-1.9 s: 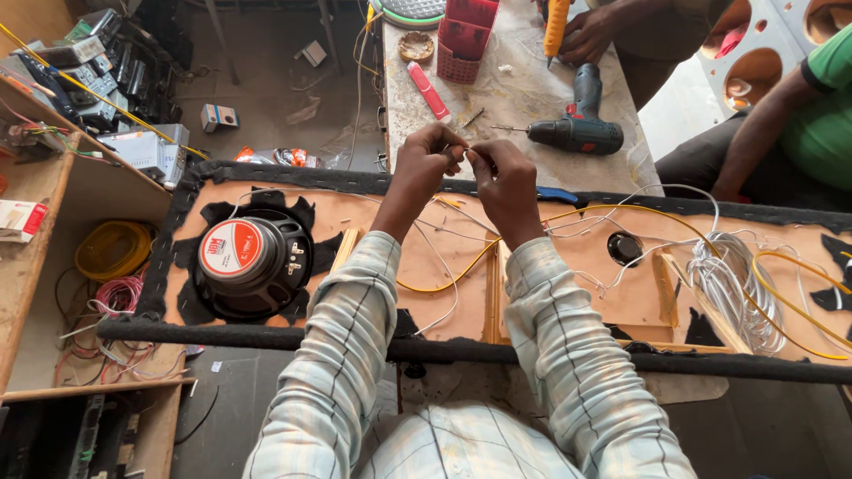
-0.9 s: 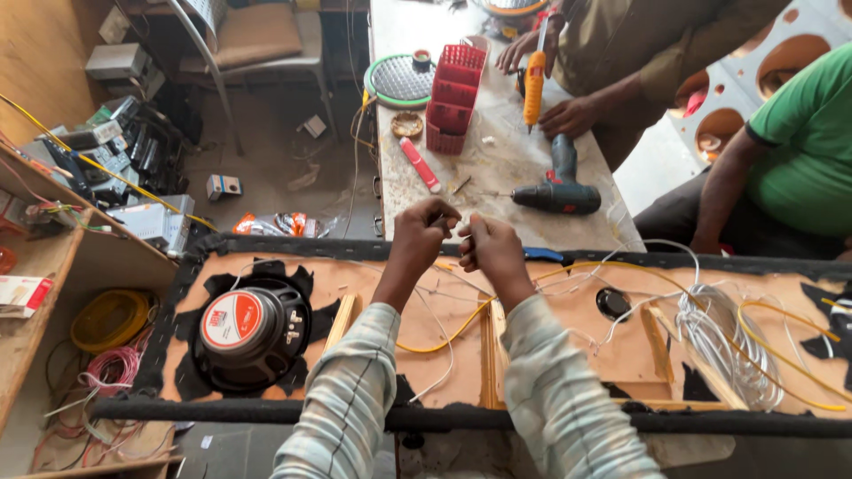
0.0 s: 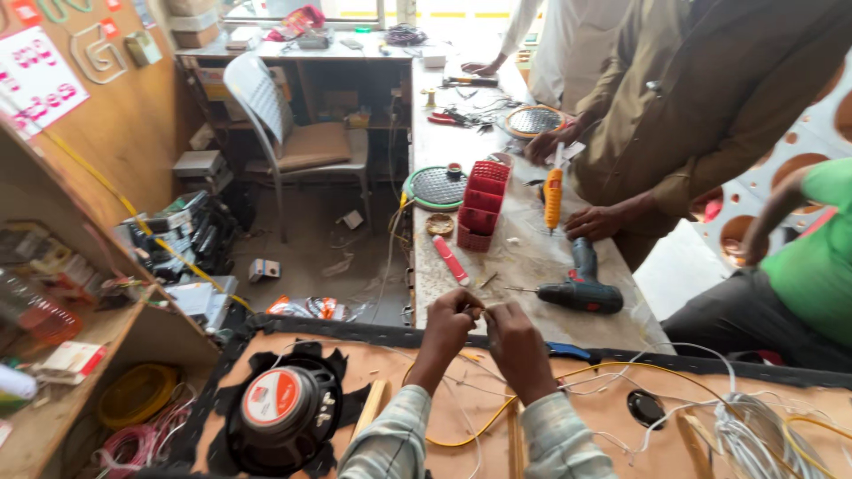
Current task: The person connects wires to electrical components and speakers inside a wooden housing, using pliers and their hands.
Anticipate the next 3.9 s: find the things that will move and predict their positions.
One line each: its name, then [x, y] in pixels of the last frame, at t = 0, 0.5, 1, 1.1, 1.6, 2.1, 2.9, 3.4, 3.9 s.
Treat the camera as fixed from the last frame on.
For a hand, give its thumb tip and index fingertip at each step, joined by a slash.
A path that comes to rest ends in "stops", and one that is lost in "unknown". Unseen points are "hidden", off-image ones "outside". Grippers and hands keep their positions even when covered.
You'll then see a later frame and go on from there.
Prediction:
yellow wire: [487, 426] [485, 421] [482, 419] [484, 420] [482, 417] [482, 419] [402, 312] [425, 383] [414, 373]
short white wire: [474, 439] [475, 434] [473, 435] [475, 439] [470, 438] [473, 435] [397, 302] [411, 371] [403, 364]
left hand: [477, 310]/[480, 308] [476, 306]/[479, 304] [473, 309]/[479, 305] [470, 308]/[476, 302] [473, 307]/[475, 303] [470, 307]/[476, 298] [290, 256]/[295, 250] [327, 360]/[331, 351] [324, 378]/[328, 371]
right hand: [487, 317]/[491, 316] [484, 314]/[489, 309] [495, 302]/[486, 317] [492, 308]/[492, 308] [490, 298]/[482, 316] [491, 306]/[492, 311] [499, 354]/[489, 354] [481, 389]/[487, 389] [466, 388]/[471, 380]

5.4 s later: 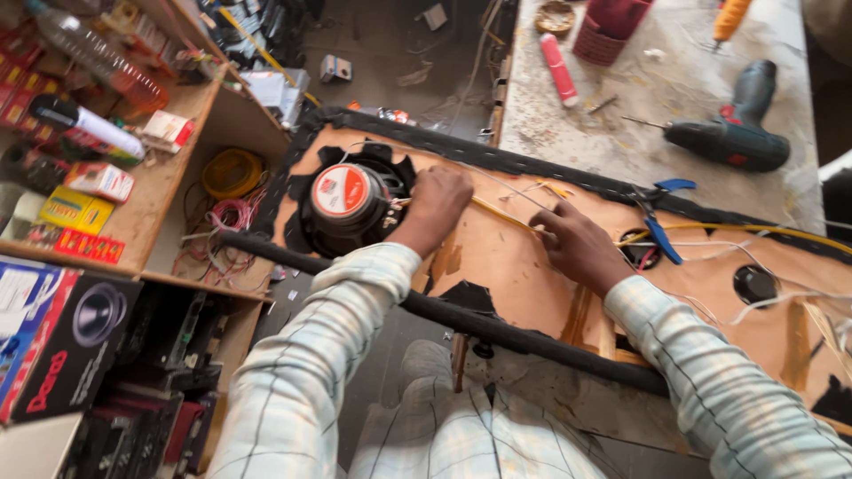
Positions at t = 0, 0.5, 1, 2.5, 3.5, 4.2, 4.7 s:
yellow wire: [503, 216] [509, 217] [495, 216] [552, 241] stops
short white wire: [503, 209] [501, 209] [494, 205] [579, 223] stops
long white wire: [513, 190] [513, 190] [481, 172] [605, 177] [534, 177] [555, 143] [614, 170]
left hand: [455, 189]/[455, 187] [448, 193]/[446, 189] [414, 157]/[418, 155] [448, 157]/[453, 159] [425, 160]/[423, 157] [421, 139]/[424, 137] [431, 136]/[439, 136]
right hand: [543, 236]/[536, 224] [538, 233]/[532, 220] [540, 236]/[534, 225] [721, 179]/[723, 183] outside outside outside

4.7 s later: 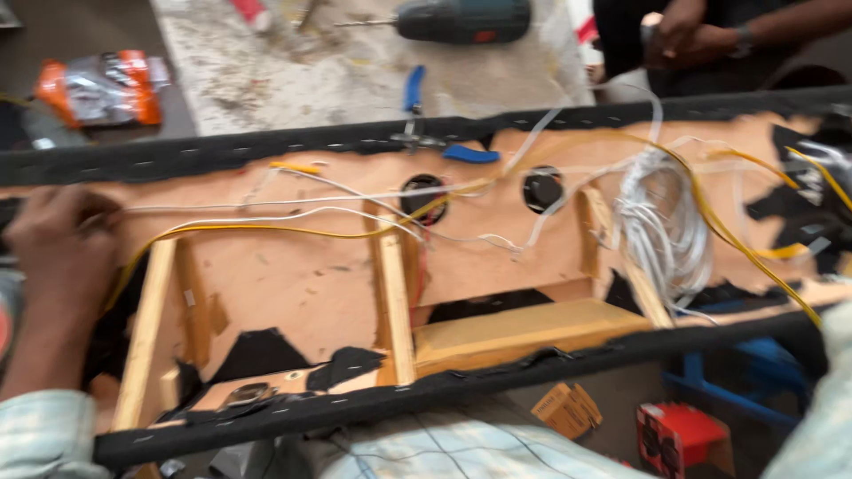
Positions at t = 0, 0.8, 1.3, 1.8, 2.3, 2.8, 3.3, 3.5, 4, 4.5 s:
long white wire: [306, 201] [406, 230] [481, 194] [470, 201] [450, 207] [442, 195] [427, 191] [433, 185] [437, 189] [489, 247]
thin red wire: [421, 273] [421, 273] [442, 211] [435, 241] [434, 242] [463, 232] [421, 262] [442, 233] [444, 231] [464, 287]
left hand: [95, 222]/[107, 217] [351, 209]/[346, 198] [431, 203]/[428, 205] [430, 241]/[437, 226] [430, 249]/[445, 230] [457, 231]/[458, 229] [445, 232]/[453, 219] [448, 231]/[454, 216] [443, 217]/[452, 212] [402, 179]/[400, 180]
right hand: [750, 125]/[757, 113] [445, 217]/[434, 198] [464, 245]/[474, 232] [457, 265]/[443, 240] [446, 268]/[444, 265] [466, 245]/[464, 248] [455, 252]/[459, 247] [475, 221]/[458, 246] [464, 222]/[447, 228] [484, 294]/[482, 300]

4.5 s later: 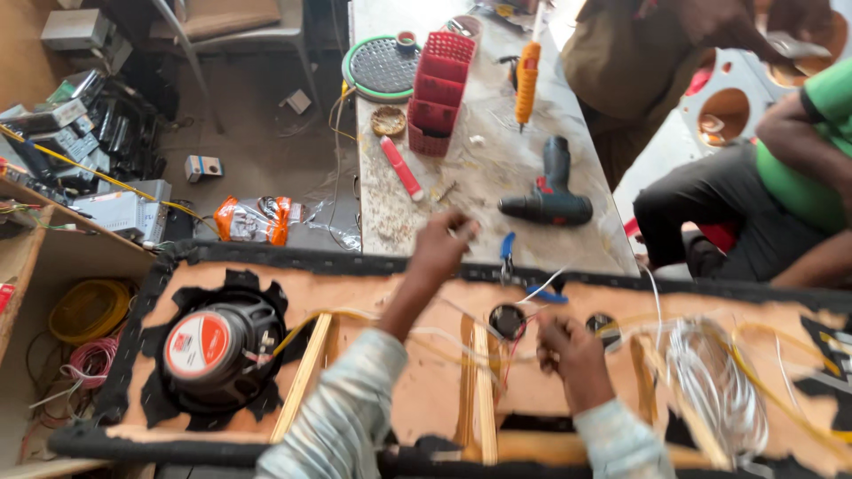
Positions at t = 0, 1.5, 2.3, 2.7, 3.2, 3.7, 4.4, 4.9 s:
long white wire: [546, 283] [546, 283] hidden hidden hidden [493, 247] [508, 219] [498, 211]
thin red wire: [519, 333] hidden hidden hidden hidden [483, 286] [486, 303] [480, 314]
blue tape roll: [406, 43] outside [559, 297] [556, 268] [552, 243] [514, 239] [516, 236] [508, 240]
left hand: [477, 223]/[474, 227] [526, 462]/[516, 431] [559, 293]/[556, 285] [581, 220]/[541, 198] [459, 182]/[443, 183] [488, 243]/[479, 251] [492, 227]/[506, 216] [494, 234]/[491, 204]
right hand: [542, 324]/[539, 334] [571, 465]/[582, 412] [645, 261]/[636, 265] [552, 225]/[542, 224] [546, 224]/[536, 239] [495, 249]/[510, 239] [520, 219]/[511, 219] [502, 239]/[498, 238]

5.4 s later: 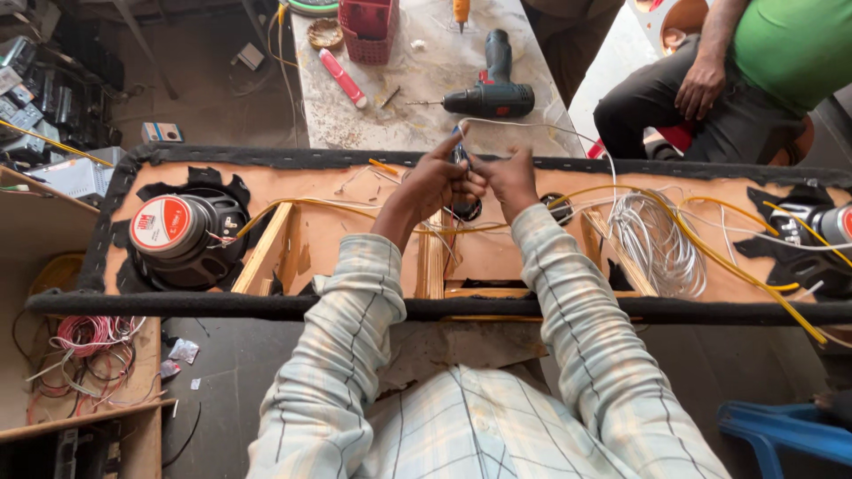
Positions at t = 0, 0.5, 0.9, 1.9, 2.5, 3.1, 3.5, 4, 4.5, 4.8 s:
long white wire: [471, 121] [469, 120] [463, 122] [489, 123] [481, 112] [474, 148] [488, 121] [489, 114] [494, 115] [487, 113]
left hand: [461, 165]/[465, 127] [462, 176]/[463, 126] [464, 179]/[457, 127] [480, 188]/[482, 128] [481, 180]/[472, 124] [481, 166]/[479, 152] [477, 176]/[490, 135] [479, 181]/[483, 125] [481, 177]/[477, 136] [480, 176]/[472, 124]
right hand: [477, 155]/[503, 141] [468, 162]/[493, 141] [456, 167]/[475, 143] [476, 167]/[474, 164] [479, 165]/[503, 140] [485, 152]/[485, 158] [486, 154]/[484, 159] [486, 156]/[510, 143] [477, 167]/[511, 131] [483, 162]/[507, 136]

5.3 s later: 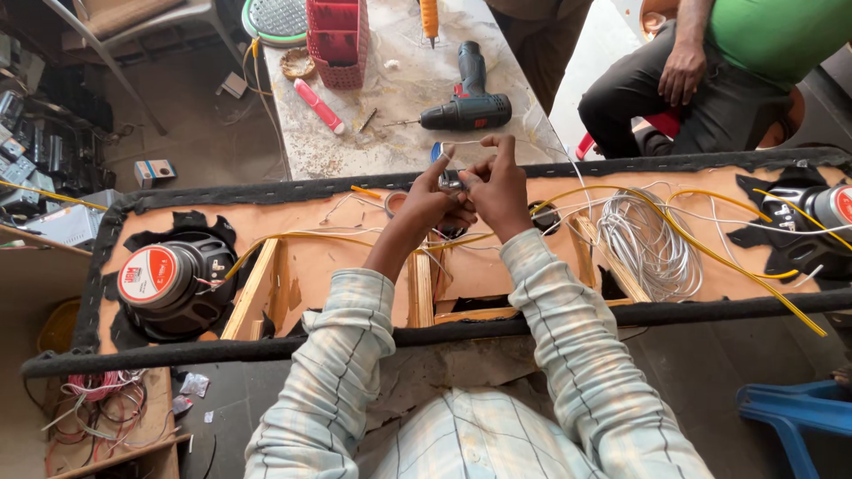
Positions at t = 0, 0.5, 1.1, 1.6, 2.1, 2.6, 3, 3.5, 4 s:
long white wire: [455, 144] [455, 139] [464, 142] [455, 142] [482, 169] [507, 162] [519, 153] [554, 152] [523, 170]
blue tape roll: [397, 204] [397, 204] [397, 204] [397, 204] [403, 205] [422, 191] [435, 185] [434, 168] hidden
left hand: [460, 197]/[448, 152] [453, 203]/[451, 150] [460, 208]/[449, 163] [457, 209]/[445, 162] [407, 193]/[406, 184] [409, 199]/[414, 192] [444, 195]/[444, 172] [448, 172]/[443, 169] [461, 185]/[434, 175]
right hand: [462, 174]/[485, 147] [465, 177]/[487, 158] [451, 193]/[474, 167] [458, 194]/[475, 172] [465, 178]/[494, 160] [445, 174]/[462, 157] [462, 155]/[472, 150] [496, 143]/[495, 147] [417, 212]/[408, 228]

